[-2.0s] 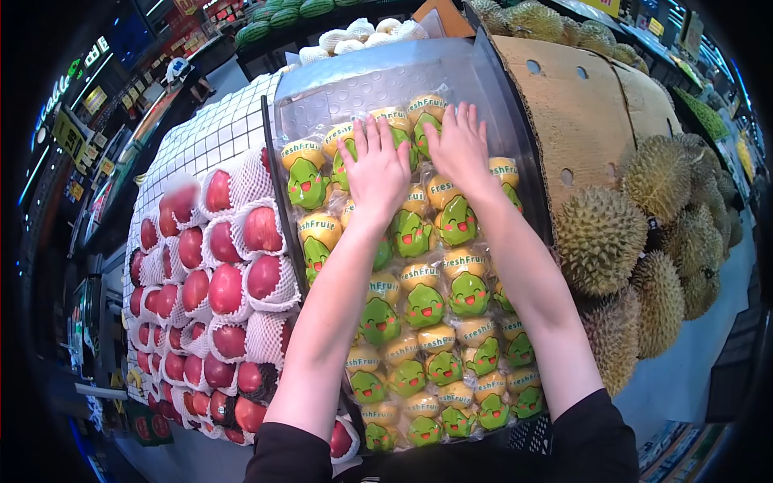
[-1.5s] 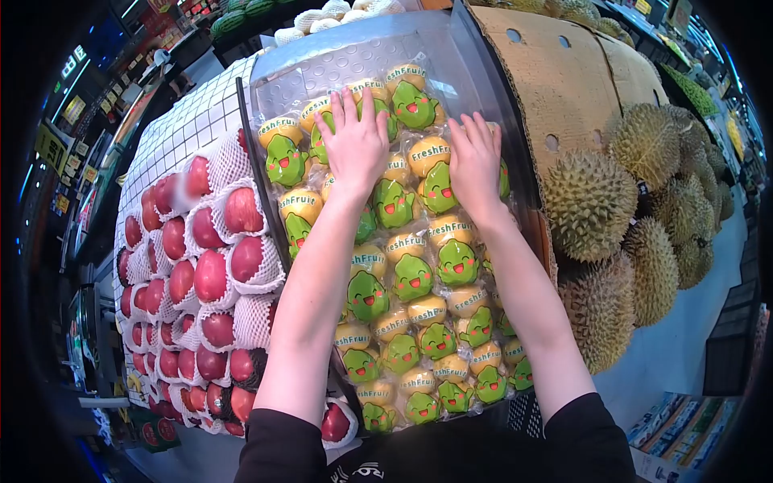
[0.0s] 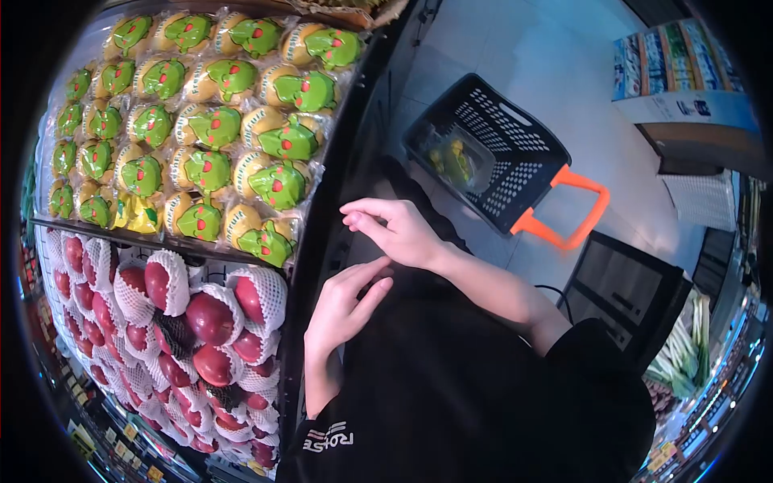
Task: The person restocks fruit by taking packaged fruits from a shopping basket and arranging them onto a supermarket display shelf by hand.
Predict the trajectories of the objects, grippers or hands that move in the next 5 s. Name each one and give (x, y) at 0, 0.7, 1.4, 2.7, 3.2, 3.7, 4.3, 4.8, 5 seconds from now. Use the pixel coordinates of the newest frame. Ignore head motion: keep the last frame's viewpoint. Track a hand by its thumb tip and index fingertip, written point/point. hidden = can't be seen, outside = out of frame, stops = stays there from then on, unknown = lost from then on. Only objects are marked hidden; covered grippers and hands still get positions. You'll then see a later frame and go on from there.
FreshFruit lemon pack: hidden hidden hidden (472, 156) (507, 141) (531, 147) (429, 166) (280, 234) (226, 252)
left hand: (389, 282)/(387, 259) (443, 277)/(442, 256) (483, 168)/(472, 163) (472, 158)/(469, 161) (520, 163)/(520, 159) (537, 150)/(521, 137) (386, 160)/(394, 140) (242, 257)/(215, 190) (184, 292)/(166, 224)
right hand: (354, 218)/(345, 212) (465, 246)/(463, 239) (487, 180)/(480, 183) (481, 156)/(469, 161) (526, 135)/(498, 123) (539, 114)/(505, 114) (472, 216)/(433, 140) (347, 288)/(300, 184) (296, 299)/(254, 199)

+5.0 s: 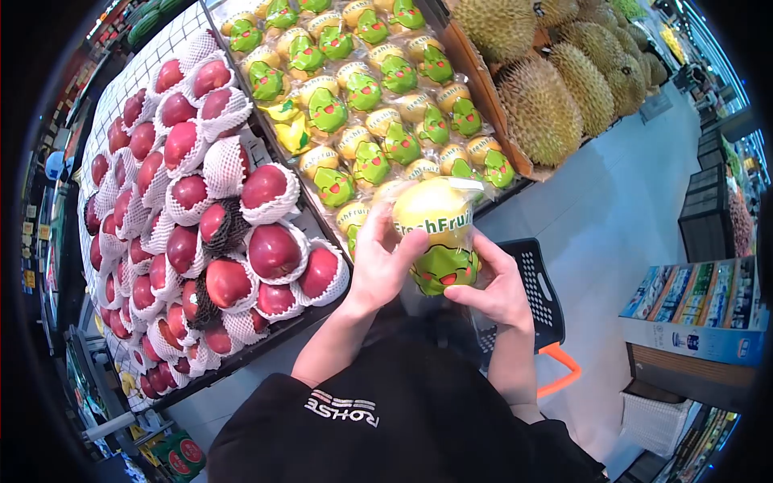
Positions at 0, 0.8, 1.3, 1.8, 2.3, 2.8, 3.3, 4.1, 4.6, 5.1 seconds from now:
FreshFruit lemon pack: (437, 237) (367, 97) outside outside outside outside outside hidden hidden outside
left hand: (427, 234)/(409, 184) (361, 82)/(338, 79) outside outside outside outside outside (400, 183)/(405, 179) (415, 266)/(412, 254) (412, 335)/(419, 316)
right hand: (443, 292)/(453, 225) (380, 139)/(389, 72) outside outside outside outside outside (436, 77)/(426, 75) (410, 225)/(403, 226) (424, 305)/(424, 298)

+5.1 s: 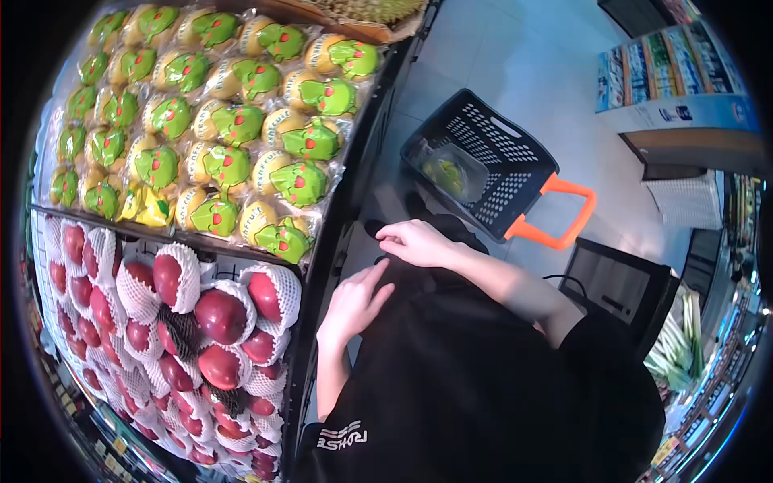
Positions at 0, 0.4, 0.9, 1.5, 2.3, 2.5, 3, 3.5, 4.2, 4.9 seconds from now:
left hand: (391, 287)/(385, 262) (430, 271)/(426, 249) (497, 259)/(485, 242) (493, 211)/(481, 199) (462, 173)/(452, 167) (467, 175)/(458, 170) (469, 158)/(462, 156) (446, 174)/(445, 170) (442, 170)/(439, 169) (441, 179)/(440, 176)
right hand: (384, 245)/(381, 235) (431, 240)/(428, 231) (498, 238)/(492, 235) (538, 231)/(531, 236) (556, 193)/(555, 197) (565, 186)/(563, 191) (506, 185)/(504, 183) (456, 180)/(456, 179) (445, 186)/(448, 183) (455, 167)/(461, 160)

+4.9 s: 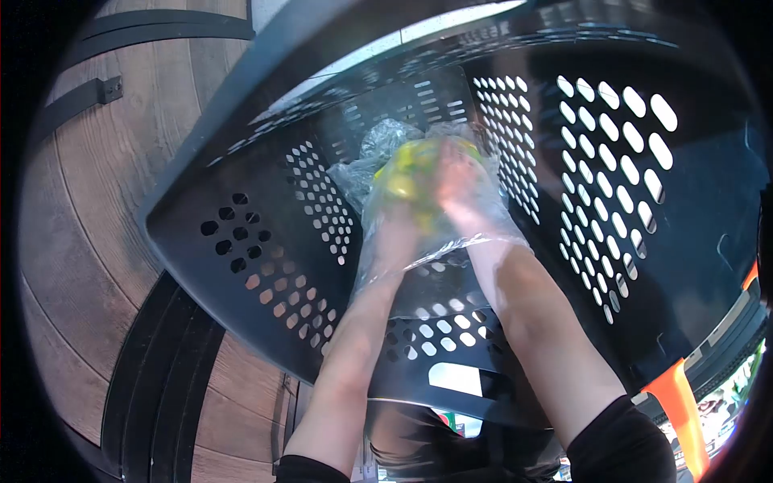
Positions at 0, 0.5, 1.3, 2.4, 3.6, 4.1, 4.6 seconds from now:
left hand: (412, 222)/(410, 208) (417, 225)/(410, 210) outside unknown
right hand: (438, 168)/(447, 143) (423, 173)/(446, 134) outside/(620, 400) unknown

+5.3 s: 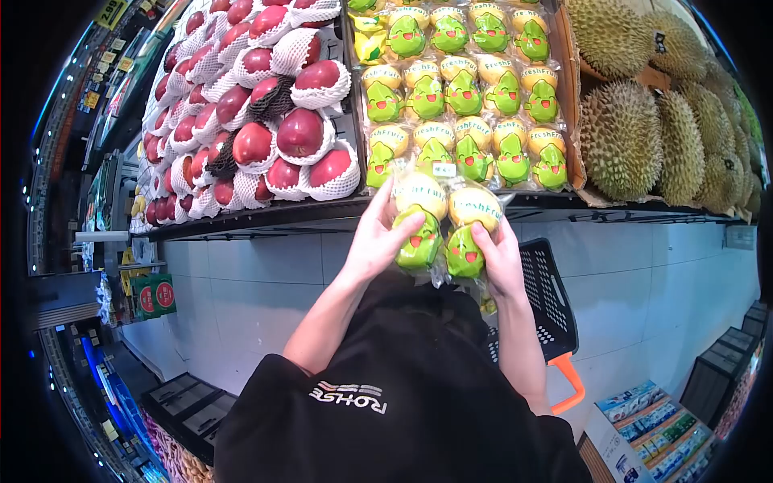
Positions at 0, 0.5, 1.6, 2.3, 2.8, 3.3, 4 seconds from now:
FreshFruit lemon pack: (418, 220) (391, 141) (382, 135) (366, 139) (374, 136) (480, 140) (518, 145)
FreshFruit lemon pack: (471, 232) (439, 144) (437, 141) (413, 145) (421, 141) (523, 148) (553, 141)
left hand: (423, 217)/(396, 174) (391, 133)/(363, 100) (389, 131)/(368, 102) (373, 137)/(354, 109) (381, 131)/(362, 101) (482, 130)/(470, 100) (523, 140)/(508, 111)
right hand: (474, 223)/(475, 202) (428, 127)/(437, 115) (434, 124)/(451, 110) (417, 135)/(442, 112) (412, 137)/(452, 109) (517, 141)/(544, 120) (545, 153)/(558, 136)

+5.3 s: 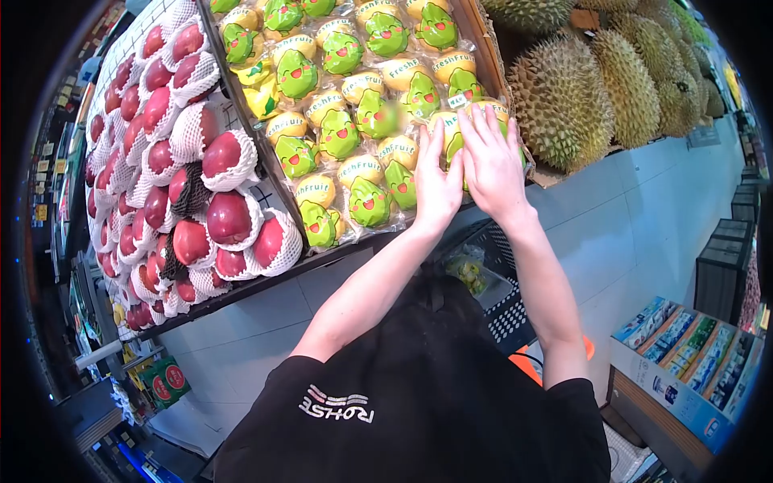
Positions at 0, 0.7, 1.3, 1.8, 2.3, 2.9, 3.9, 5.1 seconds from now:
black shopping basket with orange handle: (489, 284) (489, 284) (489, 284) (489, 284) (489, 284) (489, 284) (505, 306) (524, 299)
FreshFruit lemon pack: (451, 140) (445, 143) (446, 144) (445, 145) (457, 157) stops
left hand: (460, 154)/(437, 120) (450, 184)/(431, 147) (452, 181)/(437, 150) (432, 190)/(426, 163) (417, 283)/(416, 281) (366, 303)/(366, 301) (331, 346)/(331, 345) (407, 347)/(404, 342)
right hand: (465, 148)/(466, 113) (441, 148)/(455, 107) (446, 145)/(463, 105) (437, 175)/(450, 142) (441, 264)/(441, 253) (434, 303)/(433, 291) (568, 370)/(579, 372) (582, 344)/(582, 345)

